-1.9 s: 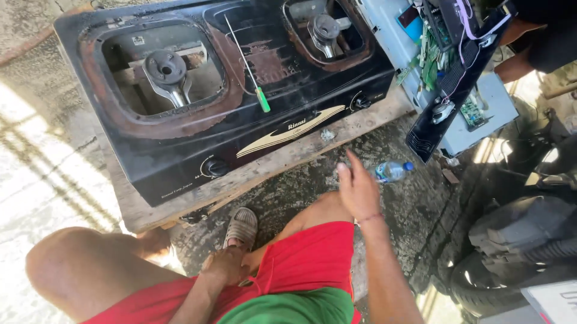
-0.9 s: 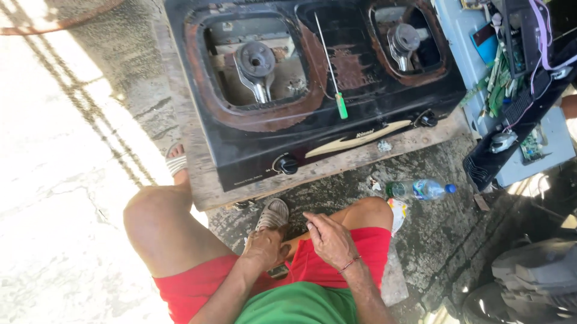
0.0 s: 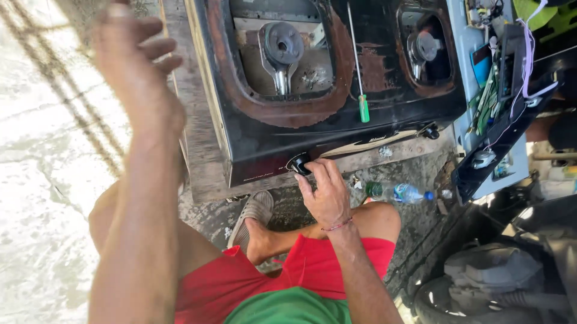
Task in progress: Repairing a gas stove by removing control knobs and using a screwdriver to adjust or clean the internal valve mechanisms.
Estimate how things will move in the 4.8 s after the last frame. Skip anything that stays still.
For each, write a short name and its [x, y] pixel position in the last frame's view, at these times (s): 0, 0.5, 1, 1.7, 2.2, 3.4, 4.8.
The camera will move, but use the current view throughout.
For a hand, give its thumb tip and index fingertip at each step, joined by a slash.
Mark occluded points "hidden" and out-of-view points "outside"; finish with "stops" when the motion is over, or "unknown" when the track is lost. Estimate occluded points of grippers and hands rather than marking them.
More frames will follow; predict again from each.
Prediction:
black two-burner gas stove: [334, 81] [328, 76] [328, 70] [331, 70] [323, 88] [317, 92] hidden
left hand: [127, 23]/[131, 8] [171, 10]/[167, 1] [162, 13]/[168, 10] [190, 41]/[184, 34] [197, 46]/[206, 41] [206, 41]/[208, 36] unknown
right hand: [300, 179]/[307, 167] [307, 176]/[315, 170] [304, 183]/[311, 180] [321, 175]/[331, 170] [408, 155]/[424, 140] [427, 148]/[433, 142] [416, 137]/[425, 136]

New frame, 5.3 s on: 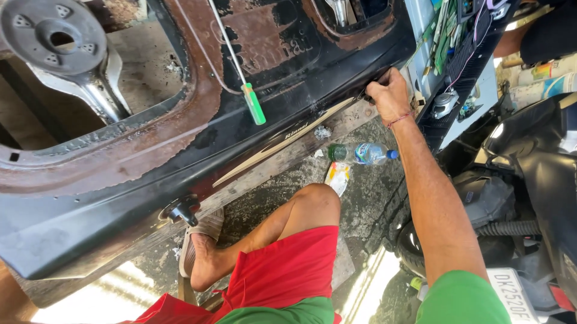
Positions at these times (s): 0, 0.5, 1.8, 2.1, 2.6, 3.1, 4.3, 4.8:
black stove control knob: [371, 92] [373, 84] [395, 191] [407, 216] [308, 212] [352, 99] [349, 108] [349, 108]
right hand: [371, 87]/[377, 84] [364, 89]/[371, 85] [425, 188]/[428, 148] [454, 202]/[447, 157] [322, 227]/[318, 200] [349, 114]/[352, 110] [162, 194]/[181, 147] [69, 250]/[61, 230]

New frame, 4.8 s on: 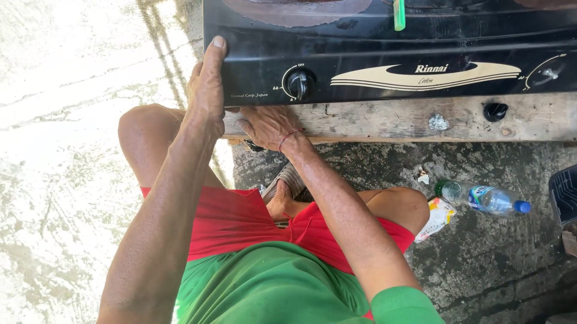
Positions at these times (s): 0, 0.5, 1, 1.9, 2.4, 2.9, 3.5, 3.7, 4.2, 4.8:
black two-burner gas stove: [392, 38] [397, 40] [398, 48] [378, 48] stops
green-handled screwdriver: [398, 14] [398, 14] [398, 14] [398, 14] [398, 14] [398, 14] [398, 14] [398, 14] [398, 14] [442, 154]
left hand: [216, 48]/[218, 54] [226, 53]/[226, 57] [236, 49]/[228, 62] [246, 91]/[224, 66] [376, 162]/[377, 156] [367, 216]/[370, 214] [350, 191]/[357, 190] [351, 187]/[357, 189] [369, 177]/[368, 173] [406, 115]/[403, 114]
right hand: [241, 119]/[241, 109] [322, 118]/[312, 110] [354, 120]/[347, 116] [400, 120]/[404, 113] [392, 170]/[418, 162] [378, 233]/[399, 217] [352, 276]/[362, 260] [352, 275]/[358, 263] [410, 76]/[428, 57] [449, 205]/[458, 193]

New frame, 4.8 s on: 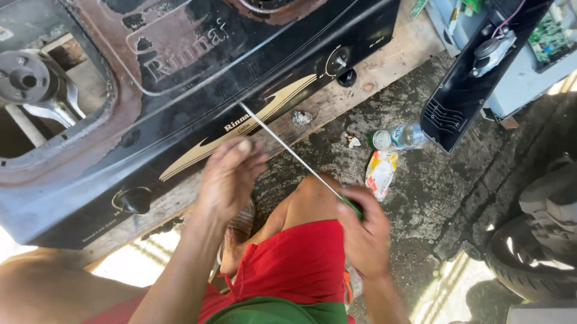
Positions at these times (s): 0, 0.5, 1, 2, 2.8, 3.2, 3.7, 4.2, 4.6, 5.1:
green-handled screwdriver: [302, 162] [371, 191] [375, 189] [378, 188] [379, 142] [377, 139] [376, 138] [376, 136] [380, 138] [382, 136]
small metal screw: hidden [308, 132] [316, 133] [324, 127] [336, 85] stops
left hand: [246, 146]/[249, 141] [299, 131]/[307, 132] [309, 134]/[314, 132] [318, 126]/[324, 126] [331, 90]/[342, 88] stops
right hand: [337, 206]/[339, 189] [411, 232]/[420, 225] [415, 228]/[426, 222] [413, 230]/[427, 225] [406, 184]/[413, 181] [405, 181]/[412, 178] [406, 178]/[413, 175] [405, 176]/[416, 171] [411, 182]/[420, 168] [418, 178]/[429, 164]

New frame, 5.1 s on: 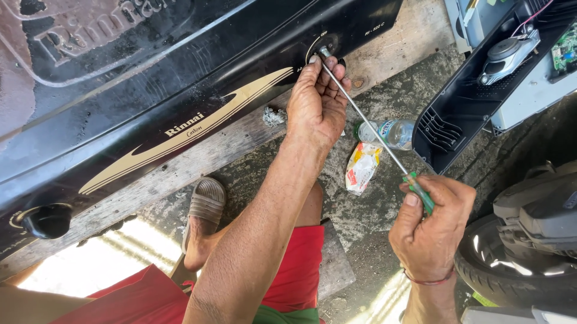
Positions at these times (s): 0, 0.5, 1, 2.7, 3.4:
green-handled screwdriver: [373, 132] [375, 129] [377, 134] [372, 134] [388, 127]
left hand: [311, 60]/[326, 60] [315, 69]/[330, 67] [362, 113]/[371, 108] [291, 2]/outside outside
right hand: [412, 191]/[428, 176] [423, 186]/[432, 176] [405, 192]/[431, 171] [401, 175]/[390, 147] [417, 177]/[415, 152]

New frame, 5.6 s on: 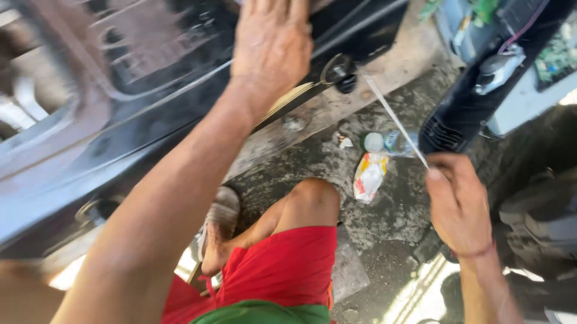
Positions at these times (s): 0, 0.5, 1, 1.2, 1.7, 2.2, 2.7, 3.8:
black stove control knob: [345, 83] [345, 83] [345, 83] [345, 83] [345, 83] [345, 83] [353, 71] [391, 153]
green-handled screwdriver: [404, 131] [338, 240] [222, 186] [133, 224] outside [23, 290] [226, 72] [226, 52]
left hand: [306, 25]/outside [141, 187]/[129, 161] [11, 268]/[5, 258] outside outside/[23, 289] [81, 278]/[72, 255] [241, 57]/[243, 28] [253, 42]/[251, 21]
right hand: [432, 178]/[427, 162] [325, 274]/[325, 252] [227, 256]/[222, 247] [177, 255]/[173, 246] [164, 273]/[163, 257] [251, 183]/[246, 173] [359, 83]/[363, 62] [389, 159]/[396, 141]

